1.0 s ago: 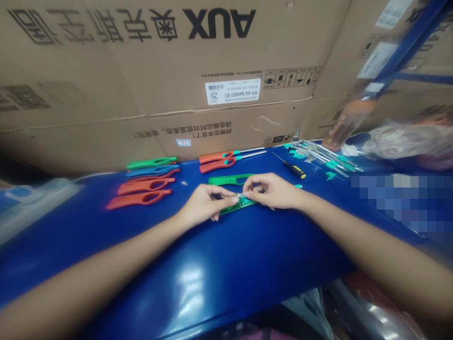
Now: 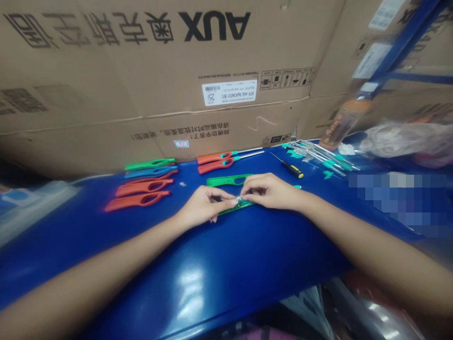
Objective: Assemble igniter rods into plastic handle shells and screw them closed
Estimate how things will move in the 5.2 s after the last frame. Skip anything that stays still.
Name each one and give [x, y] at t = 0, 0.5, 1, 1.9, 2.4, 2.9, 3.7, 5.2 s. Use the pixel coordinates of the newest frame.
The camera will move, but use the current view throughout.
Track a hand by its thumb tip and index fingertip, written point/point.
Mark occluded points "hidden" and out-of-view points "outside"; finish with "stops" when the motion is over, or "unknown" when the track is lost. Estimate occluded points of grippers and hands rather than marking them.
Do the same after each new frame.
left hand: [239, 204]/[236, 203] [238, 204]/[236, 200] [239, 205]/[236, 200] [231, 211]/[230, 205] [224, 216]/[223, 205] [221, 211]/[224, 207] stops
right hand: [244, 199]/[244, 201] [242, 197]/[244, 200] [239, 198]/[241, 200] [244, 199]/[244, 197] [250, 209]/[247, 205] [250, 209]/[248, 206] [249, 225]/[227, 205] [249, 207]/[242, 204]

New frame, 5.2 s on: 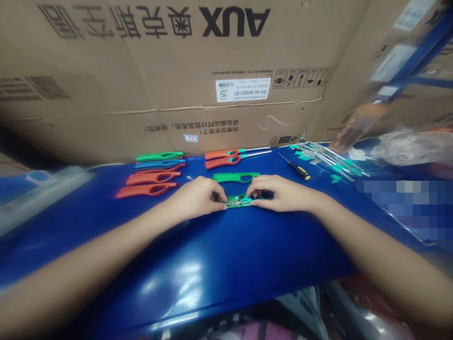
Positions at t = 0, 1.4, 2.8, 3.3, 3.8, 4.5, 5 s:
green handle shell, cover half: [236, 177] [236, 177] [238, 190] [241, 198] [241, 199] [242, 200] [241, 192]
metal igniter rod assembly: [246, 200] [250, 201] [277, 199] hidden hidden hidden hidden
left hand: [225, 207]/[226, 204] [232, 205]/[232, 203] [235, 200]/[240, 183] [231, 206]/[235, 199] [230, 208]/[234, 199] [231, 209]/[233, 202] [235, 199]/[233, 196]
right hand: [253, 204]/[247, 200] [252, 207]/[237, 203] [255, 184]/[249, 179] [253, 206]/[245, 196] [253, 207]/[245, 196] [253, 207]/[244, 195] [252, 193]/[251, 193]

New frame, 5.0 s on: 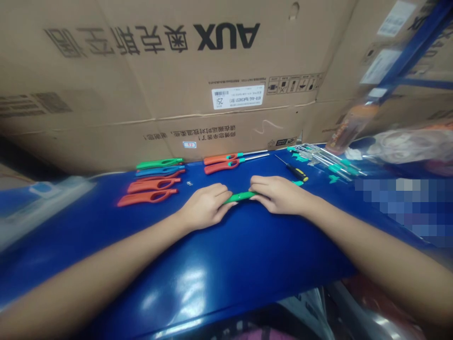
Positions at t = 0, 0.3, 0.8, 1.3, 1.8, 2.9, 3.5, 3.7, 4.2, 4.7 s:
green handle shell, lower half: [241, 198] [237, 189] [238, 200] [231, 184] [237, 192] [244, 199] stops
green handle shell, cover half: [241, 195] [237, 186] [237, 197] [231, 181] [237, 190] [244, 195] stops
metal igniter rod assembly: hidden hidden hidden [267, 174] hidden [277, 188] [284, 187] stops
black and yellow screwdriver: [297, 172] [297, 172] [297, 172] [297, 172] [297, 172] hidden [293, 168] [293, 168] [292, 167] [290, 162]
left hand: [235, 203]/[233, 200] [233, 190]/[228, 198] [239, 205]/[241, 202] [223, 190]/[224, 183] [228, 198]/[229, 189] [236, 204]/[240, 193] [182, 182]/[187, 182] [181, 181]/[184, 183] [184, 180]/[186, 183] [204, 175]/[203, 176]
right hand: [252, 197]/[251, 197] [253, 194]/[245, 177] [250, 198]/[245, 198] [279, 177]/[274, 165] [256, 190]/[254, 190] [266, 194]/[266, 190] [288, 176]/[290, 166] [288, 175]/[290, 166] [286, 176]/[288, 166] [286, 167]/[284, 161]

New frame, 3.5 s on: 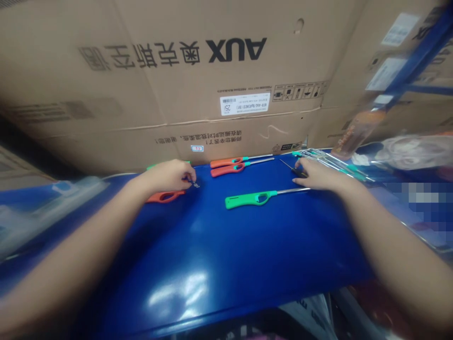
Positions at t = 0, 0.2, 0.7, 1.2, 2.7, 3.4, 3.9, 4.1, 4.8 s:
metal igniter rod assembly: [292, 191] [292, 191] [292, 191] [292, 191] [292, 191] [292, 191] [292, 191] [292, 191] [280, 192]
black and yellow screwdriver: [298, 172] [298, 172] [297, 171] [295, 166] [276, 173] [278, 165] [278, 167] [276, 168] [265, 163]
small screw: hidden hidden hidden [211, 175] [235, 184] [242, 189] [242, 194] stops
left hand: [190, 184]/[194, 184] [188, 183]/[191, 184] [191, 182]/[193, 185] [211, 177]/[210, 178] [237, 188]/[236, 187] [245, 194]/[243, 190] [246, 199]/[244, 196] stops
right hand: [293, 180]/[295, 170] [293, 179]/[295, 170] [291, 180]/[293, 171] [291, 171]/[289, 165] [272, 177]/[268, 173] [280, 157]/[280, 159] [278, 161]/[278, 161] [277, 164]/[277, 162] [261, 177]/[259, 137]

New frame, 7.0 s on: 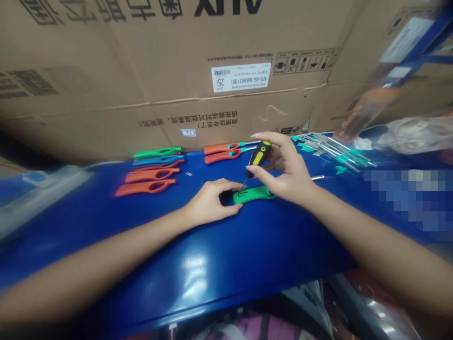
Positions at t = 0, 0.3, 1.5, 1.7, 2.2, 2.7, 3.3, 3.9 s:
black and yellow screwdriver: [256, 160] [251, 159] [255, 164] [250, 162] [253, 168] [249, 170] [245, 167] [250, 164]
small screw: [240, 193] [239, 193] [243, 200] stops
left hand: [240, 205]/[247, 190] [241, 205]/[247, 190] [249, 216]/[254, 199] [249, 216]/[251, 201] stops
right hand: [249, 171]/[251, 138] [250, 174]/[247, 133] [250, 168]/[241, 143] [255, 162]/[236, 137] [245, 167]/[238, 146] [252, 165]/[237, 146] [250, 166]/[234, 140] [255, 162]/[239, 137]

